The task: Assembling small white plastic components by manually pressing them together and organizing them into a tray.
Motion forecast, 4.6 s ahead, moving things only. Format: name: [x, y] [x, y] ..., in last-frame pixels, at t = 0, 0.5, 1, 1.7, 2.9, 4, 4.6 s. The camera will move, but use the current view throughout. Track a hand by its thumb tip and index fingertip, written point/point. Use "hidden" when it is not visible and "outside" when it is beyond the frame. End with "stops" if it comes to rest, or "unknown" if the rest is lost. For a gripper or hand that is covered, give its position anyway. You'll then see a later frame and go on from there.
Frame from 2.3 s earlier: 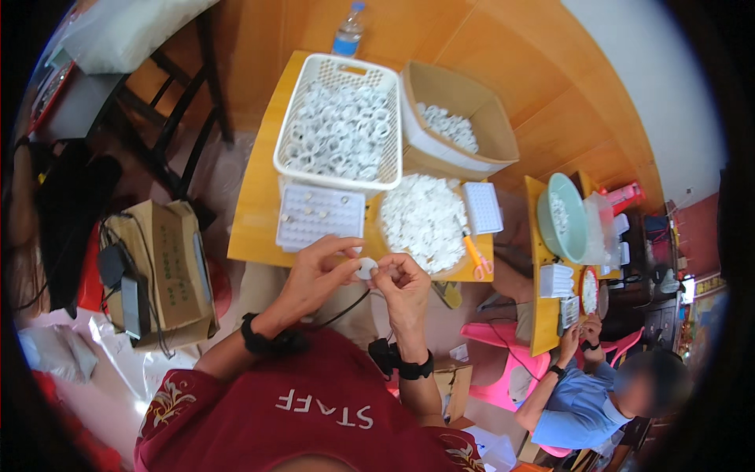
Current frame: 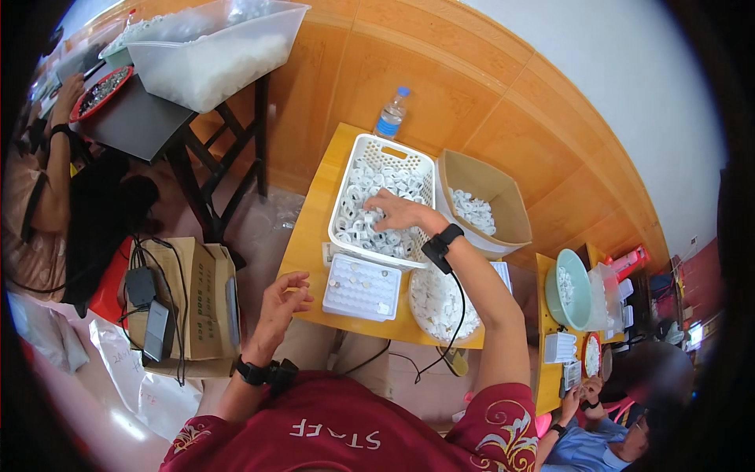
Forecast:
white plastic ring housing: hidden [411, 222] [416, 233] [403, 310] [382, 343] [325, 316] [326, 314]
left hand: [306, 291]/[307, 276] [295, 286]/[299, 278] [304, 283]/[309, 275] [391, 305]/[407, 298] [372, 337]/[384, 328] [313, 300]/[329, 306] [314, 299]/[331, 305]
right hand: [376, 230]/[365, 212] [409, 235]/[404, 219] [422, 230]/[415, 228] [402, 328]/[424, 312] [370, 348]/[392, 334] [392, 283]/[393, 276] [391, 282]/[390, 273]

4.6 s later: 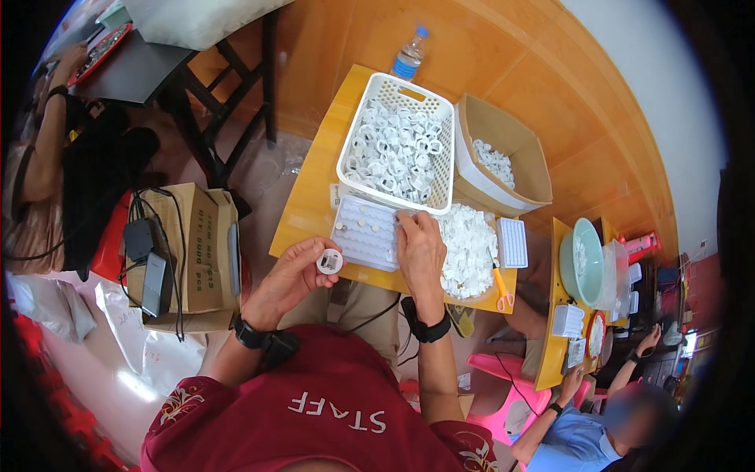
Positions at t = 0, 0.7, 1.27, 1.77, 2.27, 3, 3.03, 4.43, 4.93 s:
white plastic ring housing: [329, 261] [332, 263] [354, 261] [366, 261] [368, 269] [354, 256] [352, 255] [360, 260] [361, 266]
silver button battery: [375, 229] [375, 229] [375, 229] [375, 229] [375, 229] [375, 229] [375, 229] [362, 259] [362, 264]
left hand: [317, 243]/[335, 251] [321, 246]/[339, 252] [342, 244]/[359, 251] [357, 248]/[372, 251] [364, 256]/[375, 260] [344, 243]/[359, 246] [342, 241]/[357, 245] [351, 247]/[364, 250] [357, 251]/[366, 255]
right hand: [402, 229]/[402, 219] [394, 230]/[396, 222] [400, 231]/[397, 225] [383, 268]/[384, 261] [381, 271]/[382, 267] [389, 240]/[390, 231] [386, 235]/[387, 227] [372, 263]/[373, 255] [373, 269]/[372, 263]

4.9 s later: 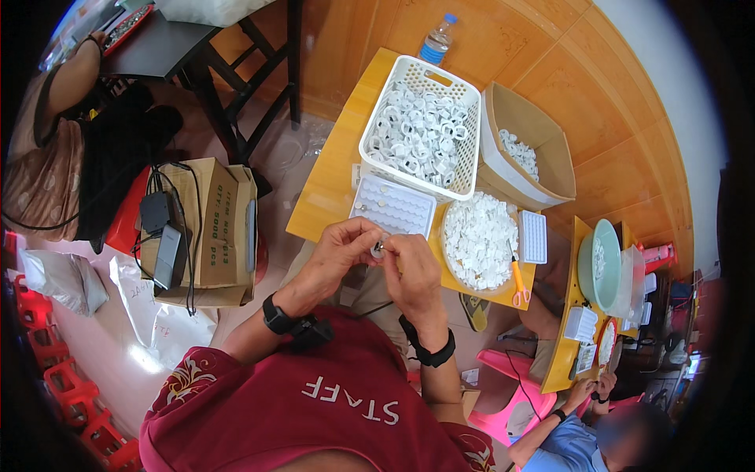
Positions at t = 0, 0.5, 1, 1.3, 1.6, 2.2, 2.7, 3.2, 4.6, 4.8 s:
white plastic ring housing: [379, 248] [392, 249] [410, 255] [423, 261] [421, 265] [398, 249] [367, 223] [370, 232] [392, 258] [397, 260]
small white plastic cover: hidden hidden hidden hidden hidden [472, 269] [448, 257] [415, 240] [394, 257] [399, 258]
left hand: [377, 232]/[385, 237] [392, 231]/[402, 236] [412, 243]/[420, 246] [421, 248]/[429, 252] [423, 254]/[430, 259] [391, 230]/[402, 241] [355, 203]/[370, 212] [357, 214]/[374, 221] [392, 244]/[399, 248] [396, 254]/[403, 252]
right hand: [391, 251]/[390, 245] [405, 251]/[408, 244] [417, 256]/[422, 253] [430, 259]/[445, 250] [425, 265]/[442, 252] [470, 271]/[473, 267] [436, 252]/[439, 243] [415, 241]/[419, 234] [405, 262]/[406, 255] [404, 264]/[404, 256]

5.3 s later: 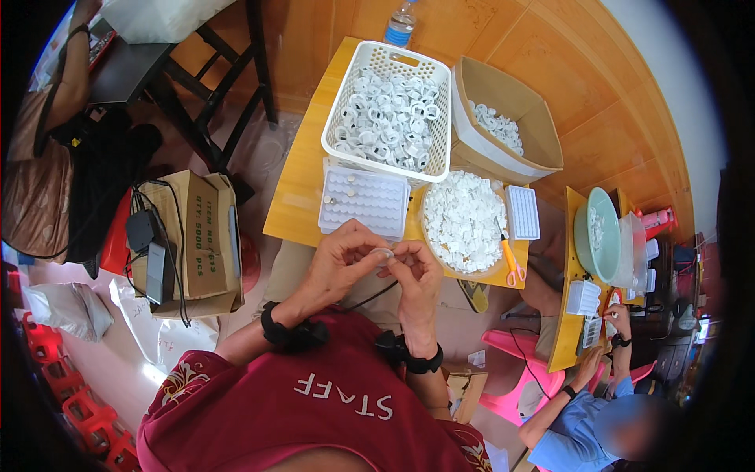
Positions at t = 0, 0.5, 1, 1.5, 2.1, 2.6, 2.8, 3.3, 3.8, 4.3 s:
left hand: [382, 257]/[389, 249] [384, 256]/[393, 248] [382, 268]/[398, 251] [377, 268]/[391, 254] [374, 260]/[387, 246] [309, 195]/[311, 180] [315, 187]/[318, 172] [336, 191]/[333, 171] [297, 185]/[304, 170] [280, 199]/[294, 194]
right hand: [390, 258]/[393, 252] [394, 258]/[400, 254] [400, 262]/[402, 255] [398, 267]/[399, 258] [390, 263]/[394, 255] [502, 186]/[500, 174] [420, 215]/[421, 208] [406, 221]/[415, 211] [428, 155]/[428, 140] [418, 155]/[412, 146]

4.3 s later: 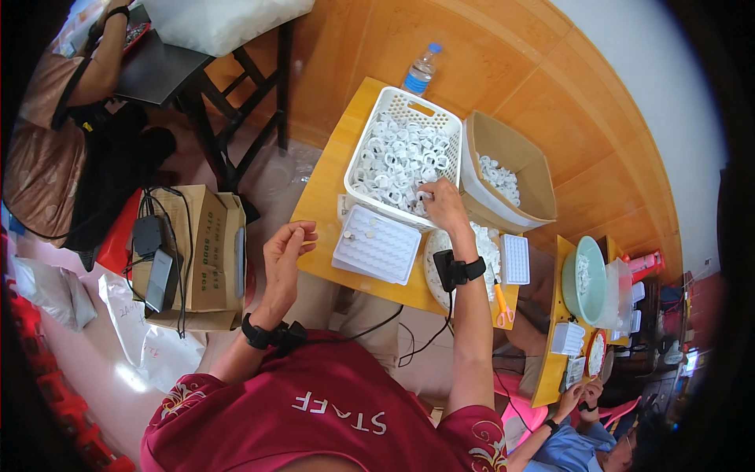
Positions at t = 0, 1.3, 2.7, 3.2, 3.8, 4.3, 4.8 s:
white plastic ring housing: [422, 195] [338, 244] [365, 262] [369, 268] [356, 258] stops
silver button battery: [369, 235] [369, 235] [367, 262] [368, 268] hidden hidden hidden
left hand: [299, 229]/[311, 226] [325, 242]/[341, 232] [352, 258]/[367, 250] [358, 264]/[371, 256] [340, 251]/[358, 246] unknown
right hand: [426, 201]/[421, 192] [402, 236]/[402, 230] [375, 268]/[376, 262] [376, 271]/[379, 266] [394, 233]/[393, 228] [380, 225]/[381, 221] [379, 258]/[377, 251]

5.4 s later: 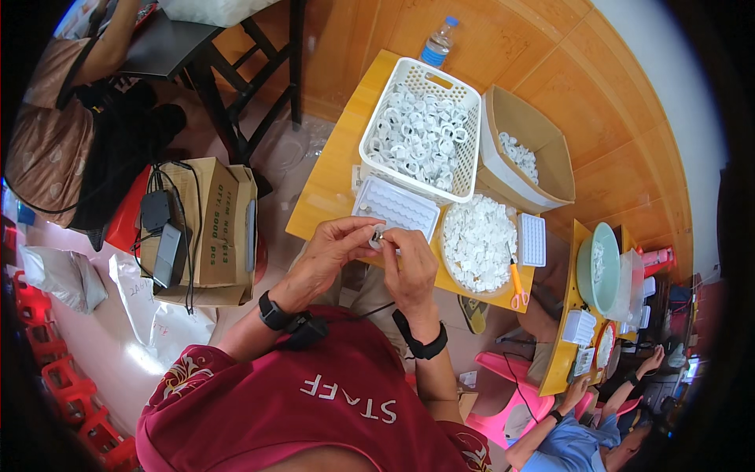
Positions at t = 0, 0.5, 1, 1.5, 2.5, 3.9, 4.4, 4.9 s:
white plastic ring housing: [377, 237] [384, 239] [388, 241] [395, 250] [408, 267] [395, 260] stops
silver button battery: [379, 236] [385, 238] [389, 241] [397, 248] hidden hidden hidden hidden
right hand: [388, 242]/[390, 236] [395, 245]/[396, 236] [396, 246]/[399, 238] [403, 254]/[407, 243] [420, 263]/[429, 254] [473, 252]/[474, 248] [487, 259]/[489, 251] [475, 261]/[480, 252]

